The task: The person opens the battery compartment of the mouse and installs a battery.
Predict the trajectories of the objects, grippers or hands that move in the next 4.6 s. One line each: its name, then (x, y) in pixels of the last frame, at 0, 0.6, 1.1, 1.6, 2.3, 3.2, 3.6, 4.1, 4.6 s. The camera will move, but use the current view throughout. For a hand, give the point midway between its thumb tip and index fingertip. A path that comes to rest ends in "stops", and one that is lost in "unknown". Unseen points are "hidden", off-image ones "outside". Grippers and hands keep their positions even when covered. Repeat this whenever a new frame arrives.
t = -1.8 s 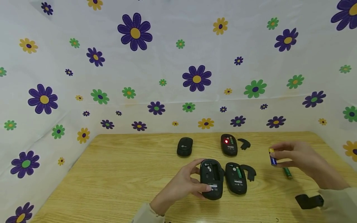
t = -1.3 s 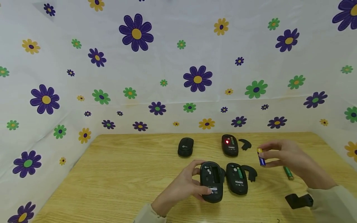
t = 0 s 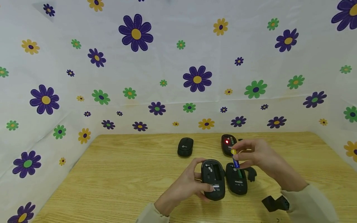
blue and yellow battery: (235, 159) (223, 163) (220, 168) (219, 172) (219, 172) (219, 175) stops
right hand: (231, 152) (221, 156) (218, 159) (217, 160) (213, 163) (214, 166) stops

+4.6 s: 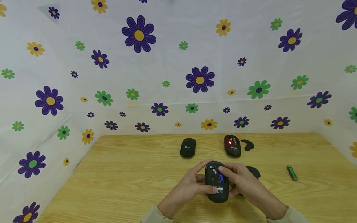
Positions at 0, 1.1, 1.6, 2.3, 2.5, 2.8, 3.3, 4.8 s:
black wireless mouse: (217, 181) (200, 177) (193, 174) (187, 172) (186, 174) stops
blue and yellow battery: (221, 177) (205, 172) (196, 169) (191, 167) (190, 168) (190, 168) (191, 170) (192, 170)
left hand: (215, 171) (198, 167) (191, 165) (183, 166) (183, 168) (182, 169) (181, 167) (177, 145)
right hand: (216, 167) (200, 162) (193, 160) (191, 164) (191, 167) (191, 168) (194, 164) (197, 142)

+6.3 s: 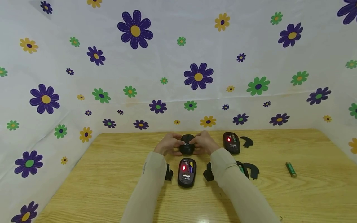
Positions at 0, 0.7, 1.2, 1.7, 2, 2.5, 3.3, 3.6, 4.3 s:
black wireless mouse with white logo: (187, 144) (192, 138) (194, 142) (197, 146) (201, 149) (207, 154) (217, 162) (221, 170) (221, 180)
left hand: (184, 139) (188, 134) (190, 136) (193, 140) (196, 143) (201, 147) (211, 156) (214, 163) (216, 172)
right hand: (193, 139) (196, 133) (198, 137) (202, 140) (207, 143) (214, 148) (224, 156) (228, 163) (228, 171)

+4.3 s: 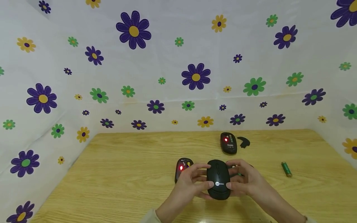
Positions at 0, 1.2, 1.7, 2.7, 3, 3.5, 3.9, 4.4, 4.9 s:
black battery cover: hidden (222, 163) (222, 166) (223, 169) (222, 168) (222, 153) (218, 134) (215, 130) (211, 140)
left hand: (212, 172) (213, 174) (217, 173) (220, 178) (217, 176) (216, 175) stops
right hand: (225, 171) (221, 175) (222, 166) (220, 169) (219, 168) (220, 150) (217, 132) (216, 128) (213, 137)

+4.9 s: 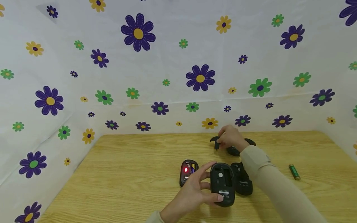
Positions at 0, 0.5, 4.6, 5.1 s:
black battery cover: (215, 141) (211, 148) stops
green battery: (295, 172) (295, 172) (284, 162) (277, 159)
right hand: (217, 139) (217, 139) (278, 156) (271, 154)

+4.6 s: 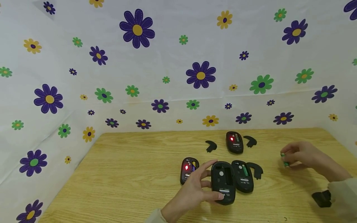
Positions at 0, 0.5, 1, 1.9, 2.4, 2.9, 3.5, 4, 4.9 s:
green battery: (285, 160) (278, 157) (267, 156) (249, 159) (239, 163) (230, 166) (227, 173) (227, 173) (226, 177)
right hand: (279, 154) (272, 151) (262, 150) (243, 152) (234, 155) (228, 157) (226, 160) (222, 162) (220, 167)

